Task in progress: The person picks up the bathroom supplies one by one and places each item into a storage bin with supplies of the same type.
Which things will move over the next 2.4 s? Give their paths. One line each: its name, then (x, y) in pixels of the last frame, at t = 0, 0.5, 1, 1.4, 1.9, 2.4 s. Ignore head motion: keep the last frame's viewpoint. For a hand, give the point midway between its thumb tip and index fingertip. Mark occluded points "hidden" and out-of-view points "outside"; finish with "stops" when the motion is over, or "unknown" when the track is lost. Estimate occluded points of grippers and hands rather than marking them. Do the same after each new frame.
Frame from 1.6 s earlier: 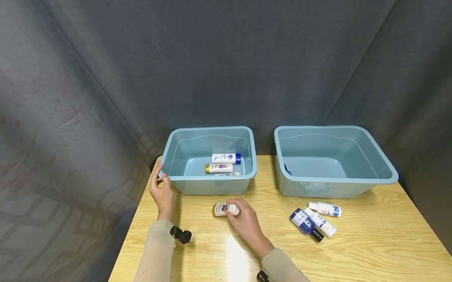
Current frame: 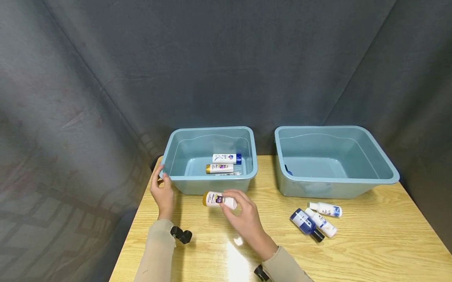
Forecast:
white shampoo bottle with gold cap: (220, 201) (217, 194) (216, 185) (215, 177) (218, 170) (215, 167)
right hand: (223, 204) (221, 198) (220, 187) (219, 178) (221, 172) (217, 167)

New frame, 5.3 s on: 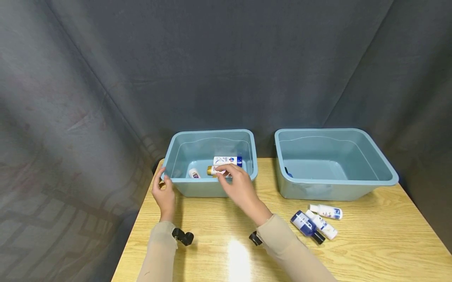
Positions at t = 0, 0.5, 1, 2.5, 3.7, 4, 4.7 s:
left hand: (165, 173) (165, 172) (163, 172) (166, 186) (218, 189) (234, 191) (265, 202)
right hand: (218, 173) (223, 183) (240, 196) (297, 213) (332, 221) (341, 222) (352, 227)

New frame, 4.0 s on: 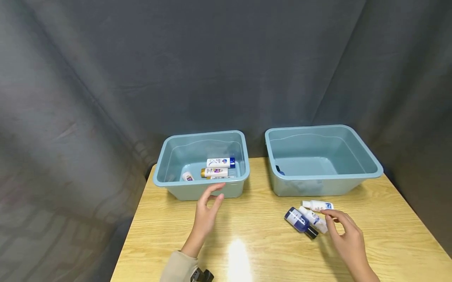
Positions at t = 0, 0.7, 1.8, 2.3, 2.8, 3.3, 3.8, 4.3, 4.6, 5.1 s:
left hand: (226, 191) (258, 200) (279, 188) (284, 172) (285, 167) stops
right hand: (331, 216) (342, 219) (352, 225) (346, 224) (345, 224) (337, 223) (317, 222) (303, 219) stops

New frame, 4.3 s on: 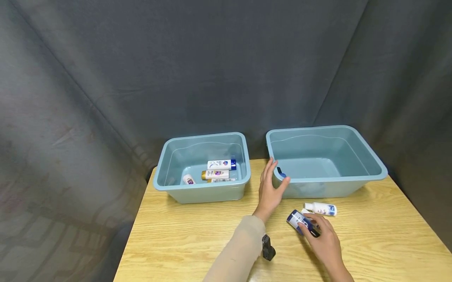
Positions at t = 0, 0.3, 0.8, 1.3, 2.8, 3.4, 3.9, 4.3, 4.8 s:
dark blue bottle with black cap: (303, 224) (302, 223) (301, 223) (300, 224) (309, 219) (315, 216) (318, 215) (321, 213) (323, 208)
right hand: (306, 223) (305, 223) (304, 224) (305, 224) (310, 220) (317, 217) (320, 216) (324, 214) (326, 210)

